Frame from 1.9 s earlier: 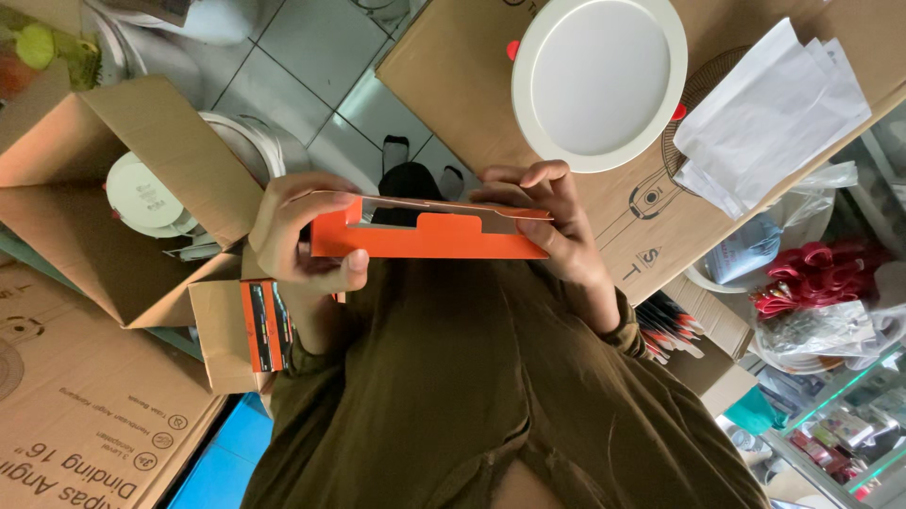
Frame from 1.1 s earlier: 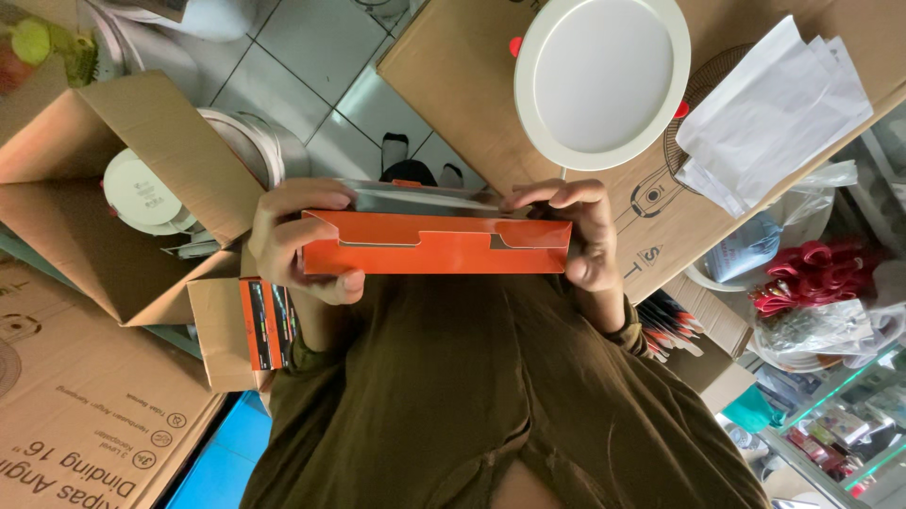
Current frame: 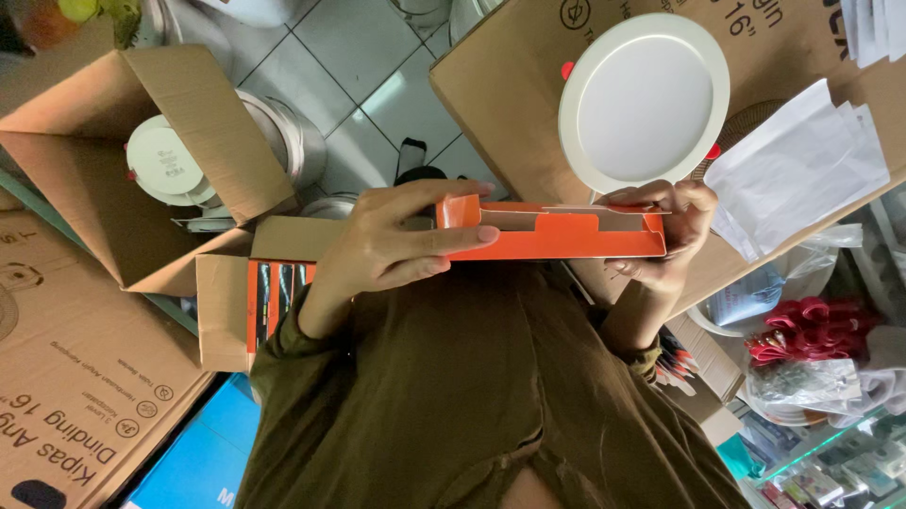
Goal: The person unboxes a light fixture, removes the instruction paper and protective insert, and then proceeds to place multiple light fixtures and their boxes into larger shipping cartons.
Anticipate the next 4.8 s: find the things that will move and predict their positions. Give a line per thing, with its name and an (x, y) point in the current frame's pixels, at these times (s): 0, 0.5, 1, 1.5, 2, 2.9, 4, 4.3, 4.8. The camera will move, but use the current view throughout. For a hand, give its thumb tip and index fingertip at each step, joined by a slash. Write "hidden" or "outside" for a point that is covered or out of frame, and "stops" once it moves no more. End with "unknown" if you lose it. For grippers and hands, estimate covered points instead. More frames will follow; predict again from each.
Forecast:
orange and black LED downlight box: (549, 232) (549, 242) (552, 263) (540, 260) (545, 254) (531, 246) (530, 241) (506, 242) (499, 246)
left hand: (452, 266)/(486, 234) (453, 285)/(461, 240) (449, 341)/(484, 259) (447, 304)/(480, 238) (450, 291)/(467, 255) (459, 275)/(463, 230) (449, 256)/(457, 189) (447, 222)/(444, 188) (451, 243)/(454, 184)
right hand: (612, 265)/(682, 180) (615, 263)/(681, 183) (619, 264)/(676, 193) (599, 276)/(601, 224) (613, 298)/(610, 270) (633, 240)/(625, 233) (602, 243)/(614, 226) (567, 250)/(595, 238) (560, 243)/(579, 237)

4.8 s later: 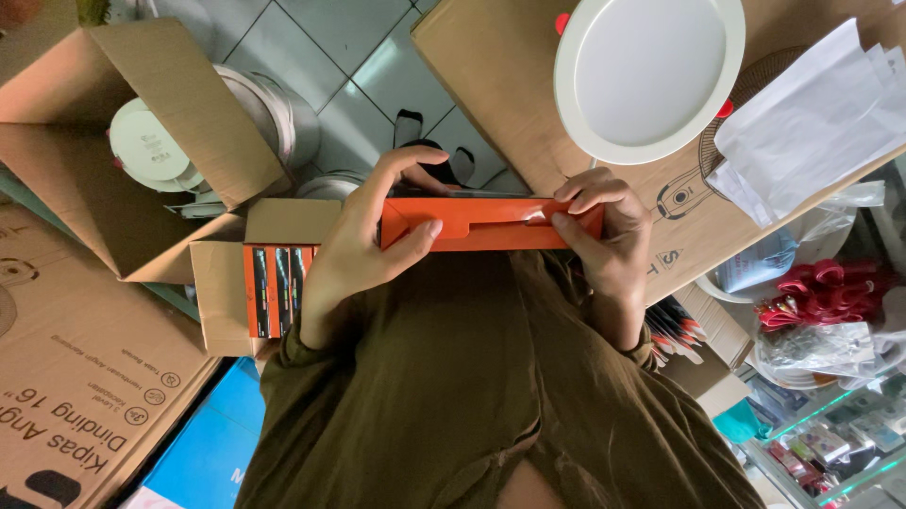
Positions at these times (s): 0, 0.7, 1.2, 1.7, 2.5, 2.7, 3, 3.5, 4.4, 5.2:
orange and black LED downlight box: (491, 222) (490, 223) (482, 223) (463, 191) (542, 119) (513, 181) (512, 142) (506, 173) (506, 186) (472, 207)
left hand: (439, 222)/(438, 157) (441, 218)/(441, 157) (463, 275)/(439, 204) (423, 276)/(342, 203) (407, 197)/(382, 130) (374, 196)/(364, 146) (404, 148)/(388, 117) (405, 149)/(378, 112) (417, 185)/(393, 97) (419, 269)/(317, 76)
right hand: (557, 216)/(577, 209) (566, 218)/(576, 206) (547, 259)/(562, 192) (522, 218)/(549, 162) (602, 181)/(598, 107) (704, 222)/(755, 111) (701, 249)/(701, 167) (678, 215)/(680, 181) (672, 218)/(643, 132) (603, 205)/(570, 190)

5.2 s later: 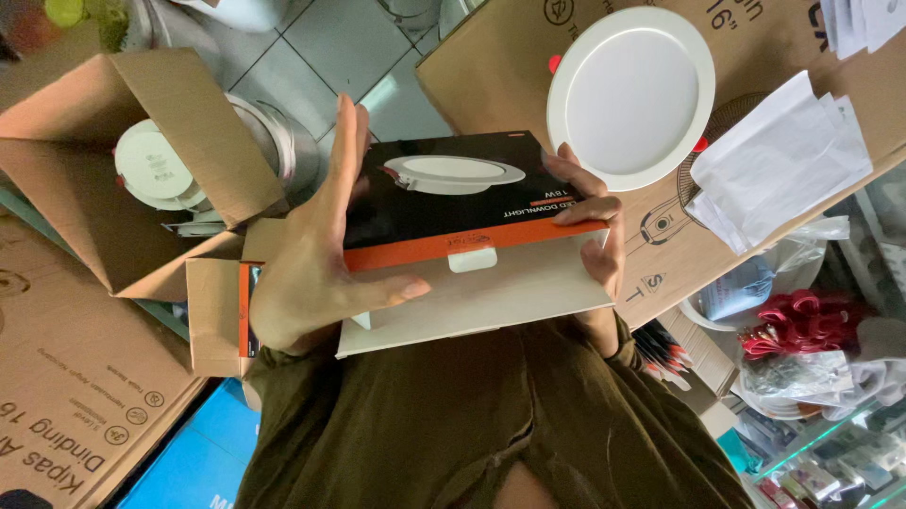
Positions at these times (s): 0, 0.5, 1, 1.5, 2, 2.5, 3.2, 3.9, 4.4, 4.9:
orange and black LED downlight box: (474, 226) (501, 227) (511, 232) (470, 228) (412, 182) (387, 145) (404, 99) (476, 140) (511, 207) (531, 205)
round white LED downlight: (630, 99) (630, 99) (630, 99) (630, 99) (629, 100) (675, 102) (597, 190) (554, 189) (510, 211) (525, 203)
white folded instruction paper: (776, 157) (776, 157) (776, 157) (776, 157) (776, 157) (776, 157) (776, 157) (776, 157) (776, 157) (816, 157)
left hand: (425, 281)/(341, 105) (361, 302)/(383, 208) (382, 288)/(383, 205) (352, 233)/(349, 198) (321, 204)/(299, 180) (358, 224)/(339, 211) (414, 177)/(416, 185) (458, 228)/(461, 236) (377, 229)/(369, 197) (417, 206)/(412, 177)
right hand: (593, 228)/(563, 215) (624, 211)/(589, 209) (648, 259)/(632, 214) (692, 284)/(647, 189) (642, 148)/(723, 118) (718, 158)/(769, 136) (681, 216)/(700, 163) (588, 222)/(610, 157) (688, 175)/(752, 139) (784, 208)/(813, 183)

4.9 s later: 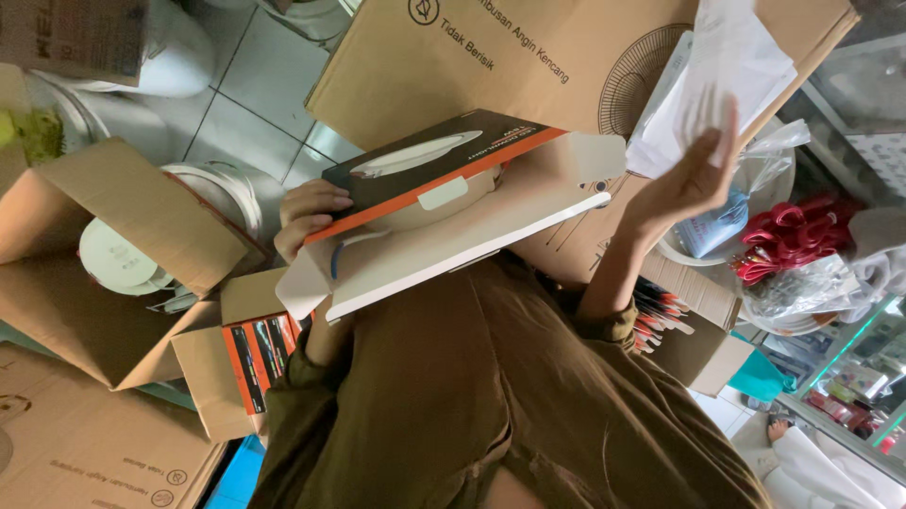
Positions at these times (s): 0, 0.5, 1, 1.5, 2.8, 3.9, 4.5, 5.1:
orange and black LED downlight box: (450, 205) (456, 205) (461, 208) (460, 206) (462, 200) (466, 195) (471, 203) (474, 200)
round white LED downlight: (442, 206) (440, 218) (439, 232) (445, 224) hidden (443, 205) (441, 219) (442, 217)
white folded instruction paper: (719, 78) (771, 148) (668, 250) (672, 243) (571, 243) (456, 240) (450, 253) (458, 247)
left hand: (335, 240)/(322, 213) (355, 248)/(352, 227) (397, 238)/(377, 228) (402, 232)/(366, 216) (412, 247)/(407, 224) (401, 228)/(332, 195) (346, 214)/(379, 166) (407, 222)/(389, 180)
right hand: (710, 134)/(730, 102) (803, 199)/(877, 176) (768, 301)/(812, 274) (791, 282)/(781, 256) (606, 291)/(604, 284) (636, 253)/(613, 199) (599, 325)/(534, 209) (656, 228)/(598, 165)

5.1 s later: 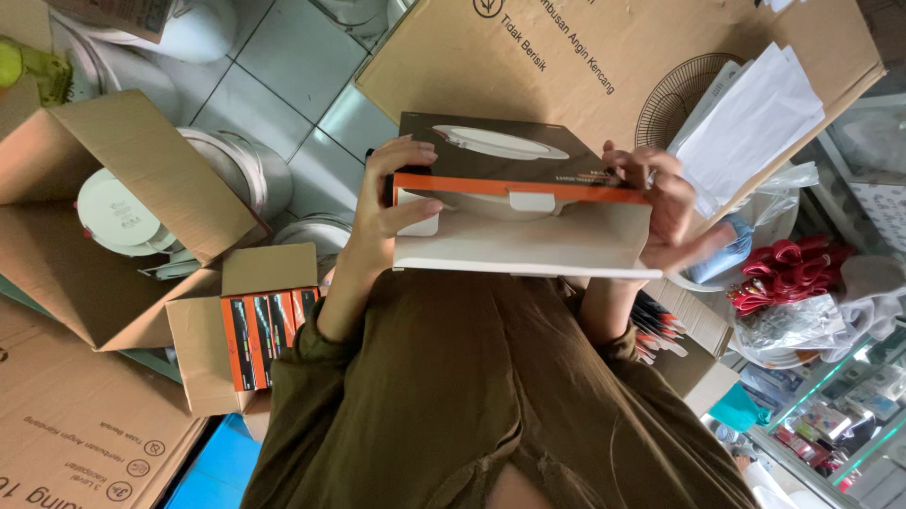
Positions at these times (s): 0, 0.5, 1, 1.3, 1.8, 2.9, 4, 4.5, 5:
orange and black LED downlight box: (517, 195) (512, 184) (515, 184) (514, 181) (513, 180) (509, 178) (465, 155) (507, 150) (501, 149)
left hand: (443, 211)/(431, 166) (423, 225)/(424, 197) (434, 223)/(436, 195) (436, 216)/(430, 196) (444, 194)/(421, 178) (440, 183)/(420, 177) (452, 175)/(414, 76) (497, 183)/(487, 72) (490, 180)/(487, 68)
right hand: (695, 242)/(646, 175) (633, 241)/(644, 230) (617, 242)/(623, 223) (626, 218)/(622, 210) (572, 219)/(572, 199) (625, 205)/(634, 199) (443, 301)/(462, 233) (540, 188)/(582, 151) (526, 169)/(544, 153)

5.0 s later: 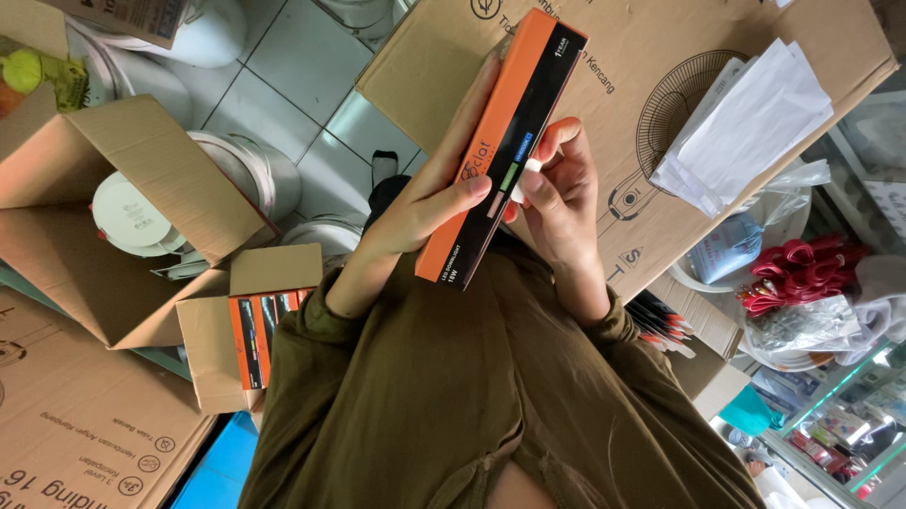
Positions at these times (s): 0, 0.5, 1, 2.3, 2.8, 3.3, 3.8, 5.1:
orange and black LED downlight box: (501, 150) (505, 159) (501, 193) (292, 200) (324, 155) (341, 210) (291, 241) (296, 385)
left hand: (490, 181)/(488, 69) (493, 194)/(490, 86) (482, 224)/(519, 123) (306, 227)/(257, 183) (336, 268)/(278, 276) (325, 262)/(247, 284) (309, 241)/(238, 261) (293, 397)/(300, 366)
right hand: (526, 170)/(545, 154) (528, 186)/(549, 161) (511, 218)/(606, 73) (340, 184)/(297, 142) (377, 158)/(338, 100) (385, 206)/(348, 164) (333, 237)/(300, 196) (296, 425)/(236, 403)

